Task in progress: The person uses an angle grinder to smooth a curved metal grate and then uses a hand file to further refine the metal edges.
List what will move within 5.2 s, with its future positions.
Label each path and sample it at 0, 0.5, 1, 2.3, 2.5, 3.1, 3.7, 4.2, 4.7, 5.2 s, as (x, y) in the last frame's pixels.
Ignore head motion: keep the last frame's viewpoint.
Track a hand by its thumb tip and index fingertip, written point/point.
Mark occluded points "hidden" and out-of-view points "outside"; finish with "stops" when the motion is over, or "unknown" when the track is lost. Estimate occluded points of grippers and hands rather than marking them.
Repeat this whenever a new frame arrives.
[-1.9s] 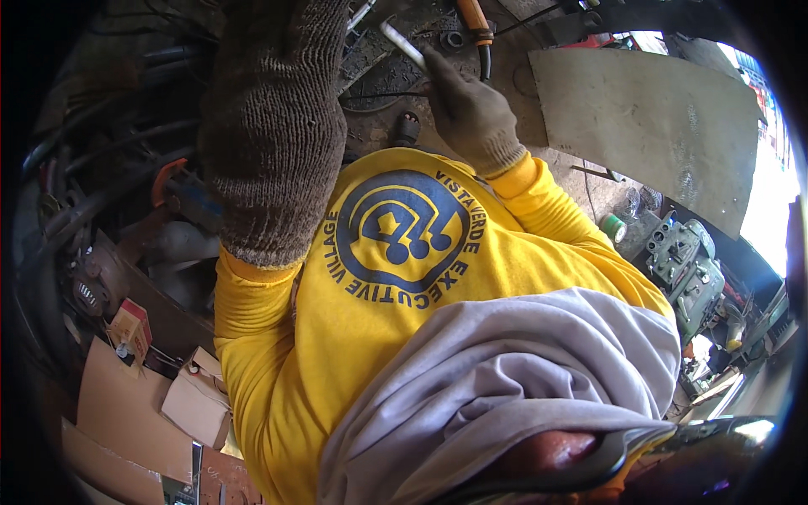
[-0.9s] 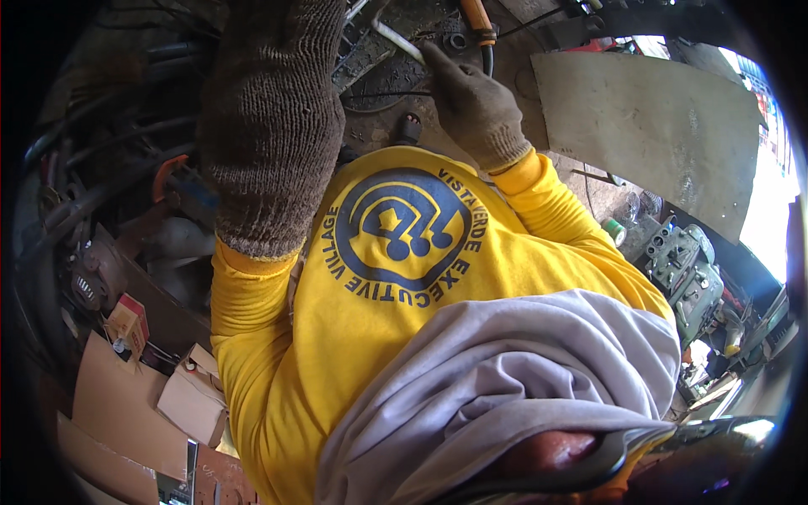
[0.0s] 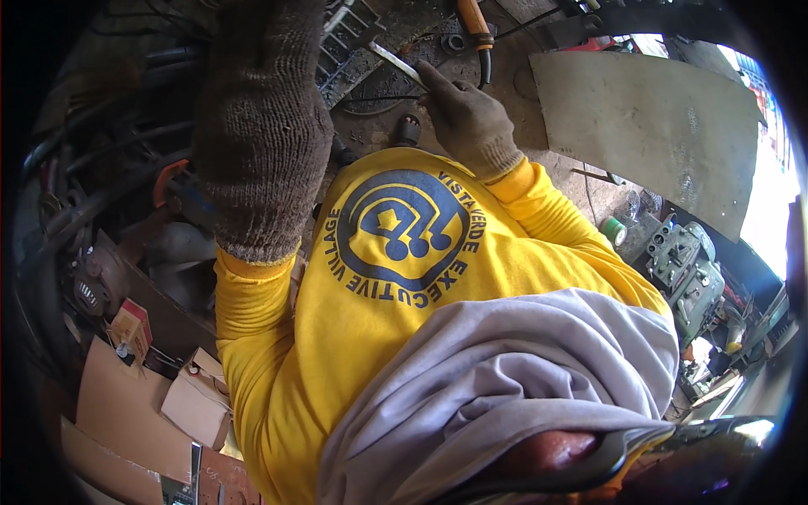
curved metal wire grate: (341, 35) (338, 36) (311, 38) (372, 27) (373, 25) (262, 51) (284, 98) (269, 89) (306, 90) (300, 72)
metal chipping hammer: (400, 66) (411, 58) (472, 20) (408, 69) (418, 62) (547, 5) outside outside stops
left hand: (287, 65)/outside (283, 60)/outside (268, 64)/(259, 3) (295, 73)/outside (297, 74)/(340, 1) (186, 89)/(164, 60) (208, 126)/(223, 98) (224, 114)/(251, 78) (250, 92)/(284, 63) (201, 128)/(233, 95)
right hand: (430, 102)/(424, 65) (437, 103)/(431, 69) (472, 75)/(481, 40) (432, 106)/(432, 75) (435, 100)/(433, 70) (521, 17)/(526, 2) outside outside (445, 11)/outside outside/(386, 7)

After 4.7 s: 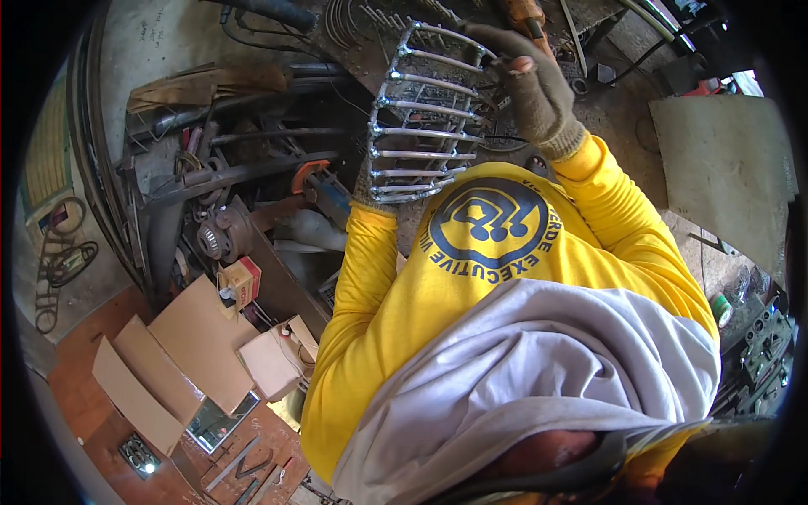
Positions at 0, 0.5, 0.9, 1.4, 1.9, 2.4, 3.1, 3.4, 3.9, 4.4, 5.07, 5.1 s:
curved metal wire grate: (427, 114) (425, 101) (422, 95) (412, 98) (410, 104) (400, 126) (407, 129) (424, 122) (423, 120) (428, 112) stops
left hand: (387, 111)/(414, 93) (349, 129)/(375, 111) (361, 168)/(346, 149) (321, 145)/(329, 139) (313, 149)/(326, 142) (310, 172)/(325, 157) (301, 174)/(330, 154) (321, 149)/(343, 148) (343, 146)/(327, 133) (336, 130)/(334, 119) (374, 105)/(370, 91) (375, 105)/(371, 92)
right hand: (508, 58)/(475, 30) (504, 44)/(485, 54) (517, 42)/(491, 56) (502, 84)/(484, 75) (504, 87)/(479, 95) (490, 118)/(465, 132) (493, 121)/(468, 121) (513, 100)/(485, 101) (510, 92)/(481, 91) (513, 90)/(481, 90) (509, 88)/(465, 94) (509, 88)/(466, 95)

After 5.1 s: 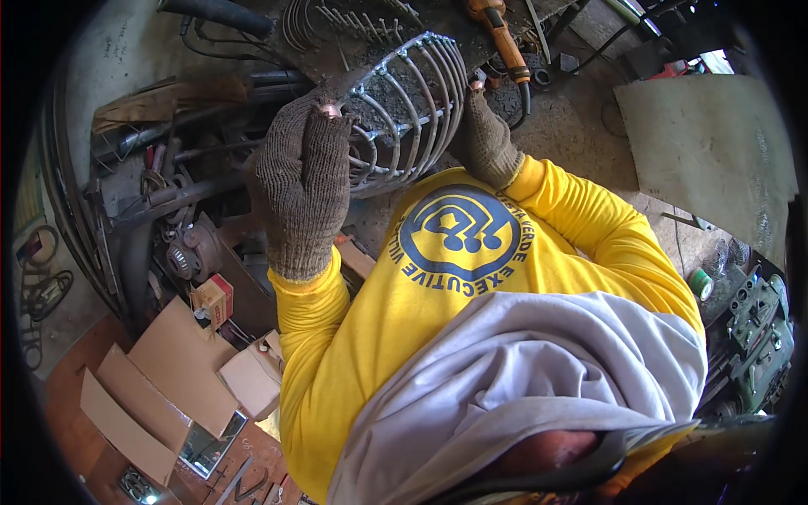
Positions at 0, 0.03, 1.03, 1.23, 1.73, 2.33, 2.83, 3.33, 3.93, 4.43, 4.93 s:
curved metal wire grate: (395, 114) (395, 113) (383, 114) (379, 117) (367, 147) (364, 175) (381, 175) (402, 147) (430, 148) (446, 149) (452, 149)
metal chipping hammer: (537, 28) (537, 28) (537, 28) (537, 28) hidden hidden outside (487, 114) (469, 134) (455, 120) (449, 119)
left hand: (331, 110)/(327, 94) (332, 109)/(328, 95) (308, 93)/(307, 88) (300, 98)/(300, 91) (307, 130)/(311, 132) (297, 161)/(301, 164) (334, 150)/(336, 152) (377, 97)/(378, 105) (400, 98)/(399, 105) (413, 107)/(415, 95) (416, 102)/(425, 87)
right hand: (475, 82)/(429, 91) (475, 82)/(430, 91) (470, 84)/(428, 93) (457, 100)/(435, 103) (573, 25)/(579, 14) (530, 20)/(537, 24) (579, 19)/(570, 18) (498, 142)/(497, 133) (488, 161)/(492, 145) (481, 148)/(484, 129) (486, 146)/(487, 122)

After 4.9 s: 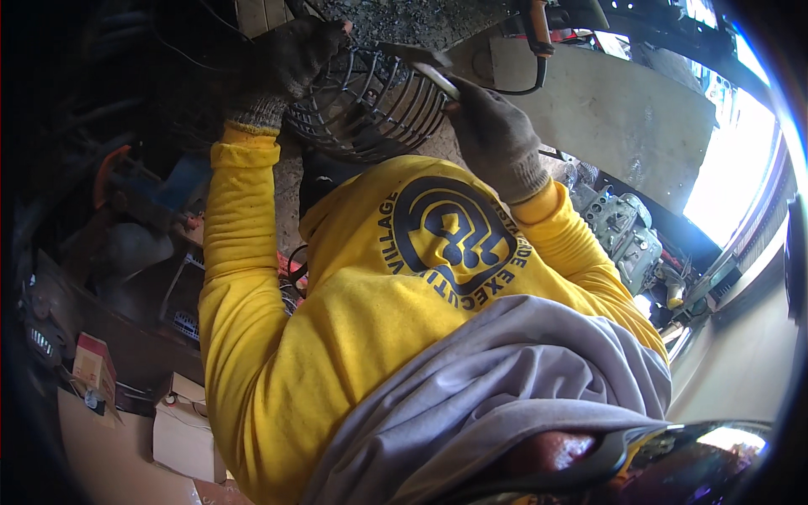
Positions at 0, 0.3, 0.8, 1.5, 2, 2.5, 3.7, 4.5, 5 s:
metal chipping hammer: (434, 78) (452, 81) (442, 86) (444, 87) (445, 85) (594, 58) (454, 97) (460, 99) (624, 59)
left hand: (322, 41)/(346, 23) (336, 42)/(352, 15) (332, 43)/(349, 21) (321, 42)/(350, 27) (320, 44)/(345, 26) (336, 20)/(315, 29) (339, 34)/(327, 33) (346, 37)/(334, 35) (334, 39)/(322, 43)
right hand: (450, 111)/(452, 82) (457, 113)/(458, 83) (457, 120)/(456, 88) (463, 122)/(463, 87) (461, 114)/(462, 88) (571, 81)/(558, 61) (456, 129)/(459, 93) (457, 130)/(458, 95) (600, 71)/(595, 57)

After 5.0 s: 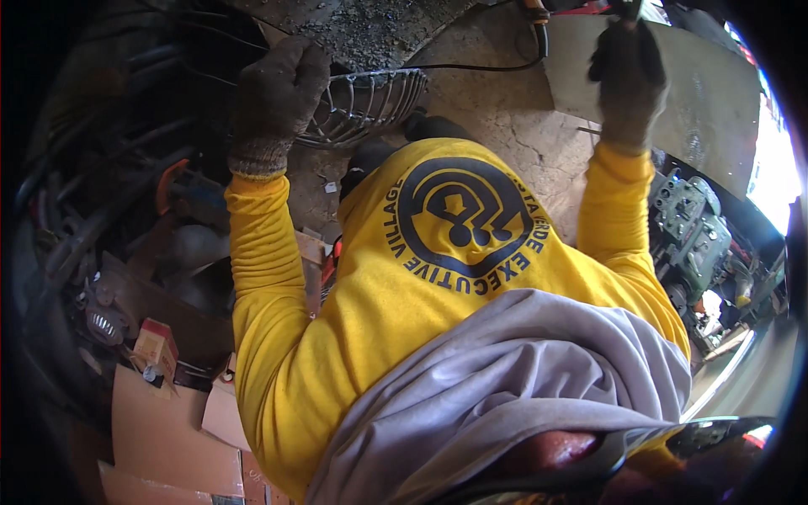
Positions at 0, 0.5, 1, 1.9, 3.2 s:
curved metal wire grate: (357, 106) (271, 138) (230, 70) (234, 68) outside
metal chipping hammer: (631, 10) hidden hidden outside outside
left hand: (325, 53)/(318, 58) (167, 82)/(168, 71) outside unknown
right hand: (607, 27)/(600, 14) outside outside (494, 14)/outside (405, 37)/outside

